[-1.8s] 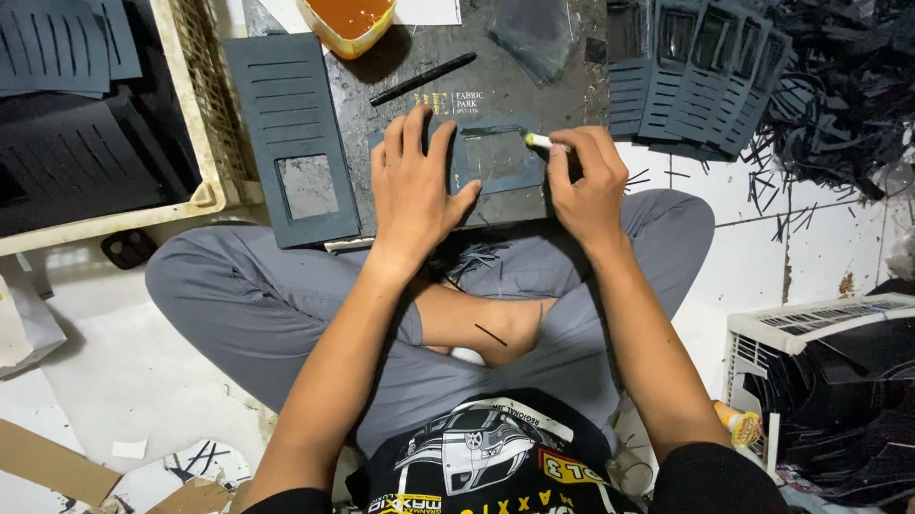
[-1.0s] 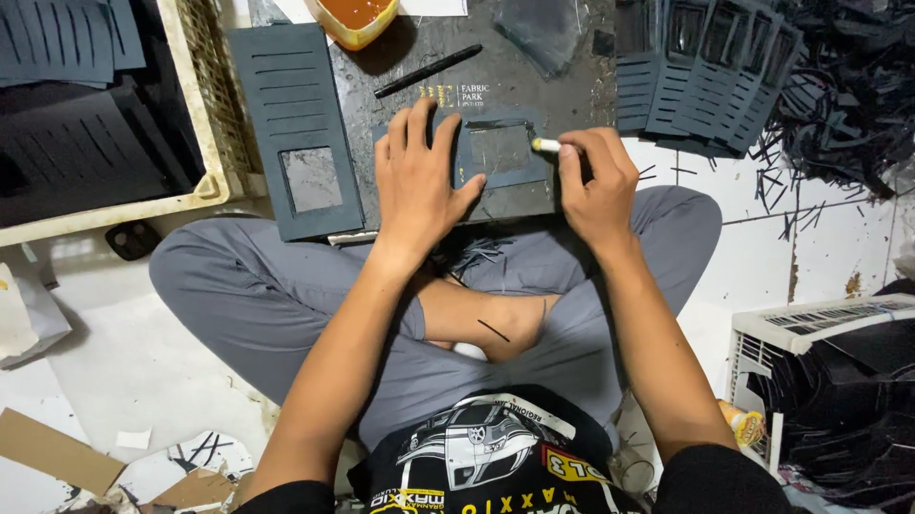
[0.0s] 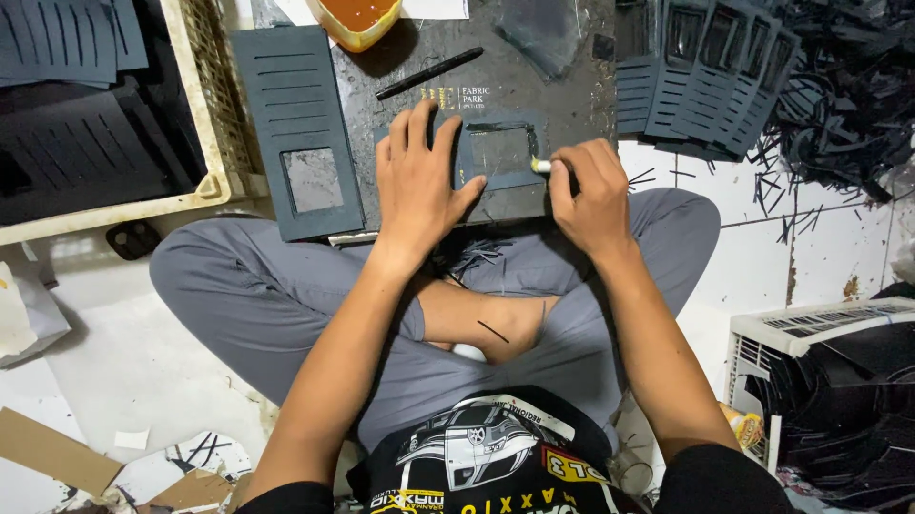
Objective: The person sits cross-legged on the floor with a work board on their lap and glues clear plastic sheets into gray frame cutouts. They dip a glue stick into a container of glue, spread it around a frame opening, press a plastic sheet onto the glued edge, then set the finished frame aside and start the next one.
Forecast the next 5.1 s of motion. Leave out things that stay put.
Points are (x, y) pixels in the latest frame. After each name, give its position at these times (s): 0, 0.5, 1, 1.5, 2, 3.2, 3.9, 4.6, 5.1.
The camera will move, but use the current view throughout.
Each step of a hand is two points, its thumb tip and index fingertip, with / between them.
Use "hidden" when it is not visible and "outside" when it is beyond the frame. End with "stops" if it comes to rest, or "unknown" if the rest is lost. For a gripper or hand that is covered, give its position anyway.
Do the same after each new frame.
white glue applicator stick: (553, 166) (549, 180) (519, 179) (530, 88) outside outside (493, 132) (490, 171) (488, 165)
left hand: (478, 183)/(456, 120) (477, 182)/(456, 121) (471, 191)/(455, 119) (459, 183)/(446, 119) (453, 179)/(437, 130) (451, 177)/(441, 115) (456, 174)/(447, 123) stops
right hand: (557, 157)/(553, 161) (551, 175)/(548, 176) (530, 179)/(519, 177) (547, 97)/(551, 68) outside outside (502, 131)/(502, 127) (495, 166)/(495, 167) (495, 165)/(491, 162)

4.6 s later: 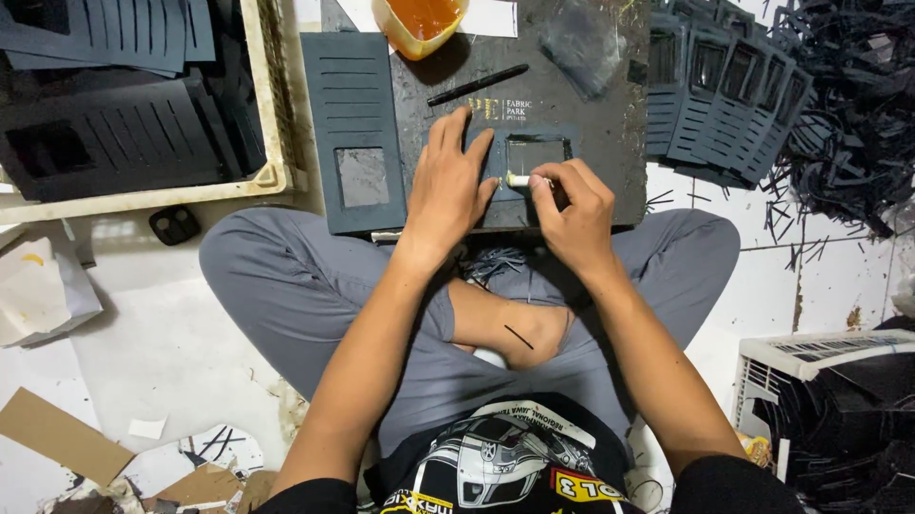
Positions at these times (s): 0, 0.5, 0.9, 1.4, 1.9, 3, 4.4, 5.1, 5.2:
white glue applicator stick: (529, 181) (529, 175) (528, 166) (535, 205) (546, 197) (580, 193) (640, 172) (632, 163) (633, 163)
left hand: (492, 182)/(488, 133) (491, 182)/(488, 134) (491, 182)/(488, 133) (491, 183)/(488, 131) (493, 191)/(487, 130) (494, 191)/(488, 129) (497, 185)/(493, 130) (498, 143)/(513, 122) (501, 141)/(515, 121)
right hand: (534, 177)/(534, 178) (536, 175)/(533, 173) (534, 166)/(532, 162) (543, 208)/(543, 201) (549, 203)/(551, 195) (582, 202)/(584, 194) (649, 190)/(658, 173) (634, 150)/(645, 135) (609, 126)/(624, 107)

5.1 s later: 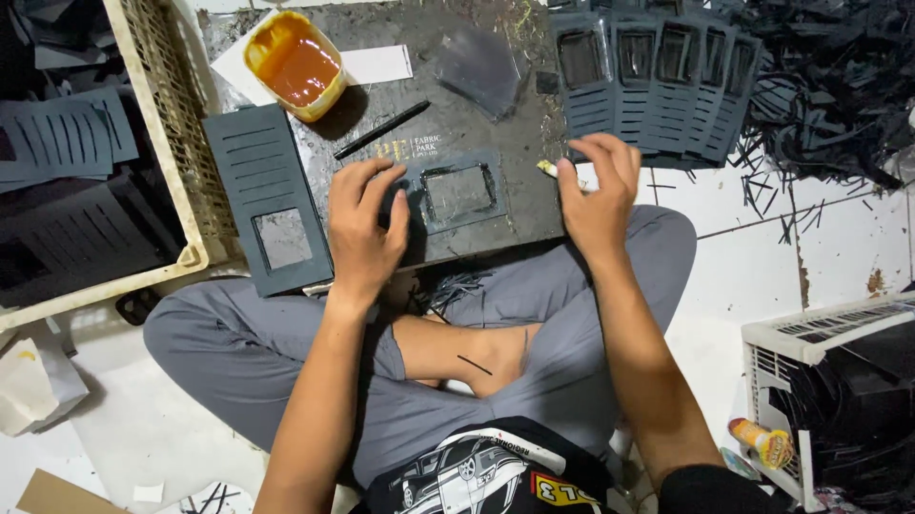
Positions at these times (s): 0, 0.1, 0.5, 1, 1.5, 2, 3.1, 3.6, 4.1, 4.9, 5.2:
clear plastic sheet: hidden hidden (465, 72) (465, 175) (463, 200) (459, 200) stops
left hand: (401, 188)/(406, 168) (402, 187)/(407, 167) (395, 195)/(395, 172) (448, 226)/(451, 228) (436, 226)/(428, 239) (438, 222)/(424, 242) (436, 224)/(418, 253) (436, 225)/(415, 253) (430, 224)/(412, 245) (417, 183)/(394, 175) (417, 183)/(394, 174)
right hand: (562, 160)/(567, 145) (528, 142)/(536, 122) (468, 85)/(467, 84) (512, 194)/(517, 190) (500, 217)/(498, 218) (498, 214)/(502, 226) (497, 216)/(504, 232) (496, 217)/(508, 233) (496, 212)/(508, 230) (443, 215)/(431, 184) (442, 214)/(429, 183)

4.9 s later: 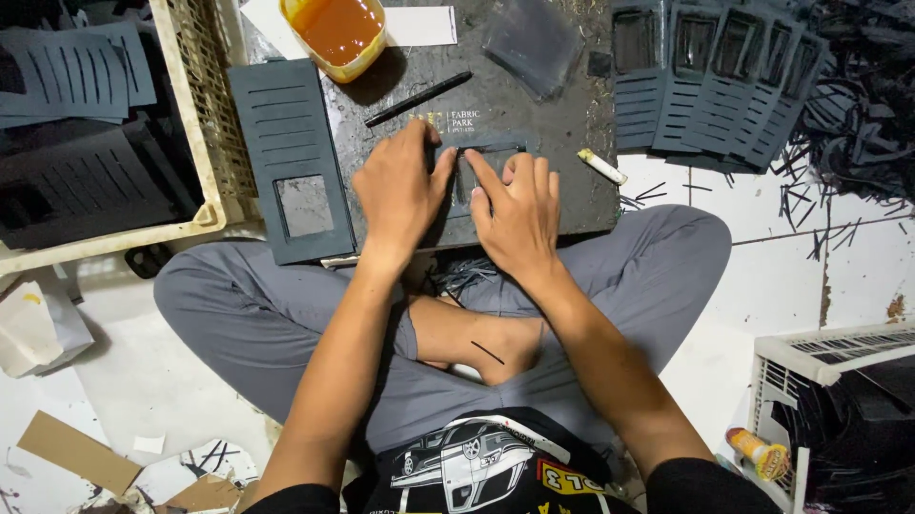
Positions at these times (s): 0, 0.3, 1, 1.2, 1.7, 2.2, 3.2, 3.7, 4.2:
left hand: (452, 153)/(430, 142) (453, 152)/(430, 141) (451, 154)/(429, 146) (450, 154)/(427, 146) (460, 182)/(433, 152) (464, 199)/(438, 161) (509, 127)/(488, 88) (452, 129)/(445, 107) (430, 182)/(411, 175)
right hand: (476, 189)/(467, 155) (475, 188)/(466, 154) (480, 193)/(463, 168) (472, 194)/(456, 174) (484, 230)/(469, 210) (530, 216)/(522, 196) (542, 214)/(528, 182) (562, 230)/(554, 213) (521, 265)/(509, 260)

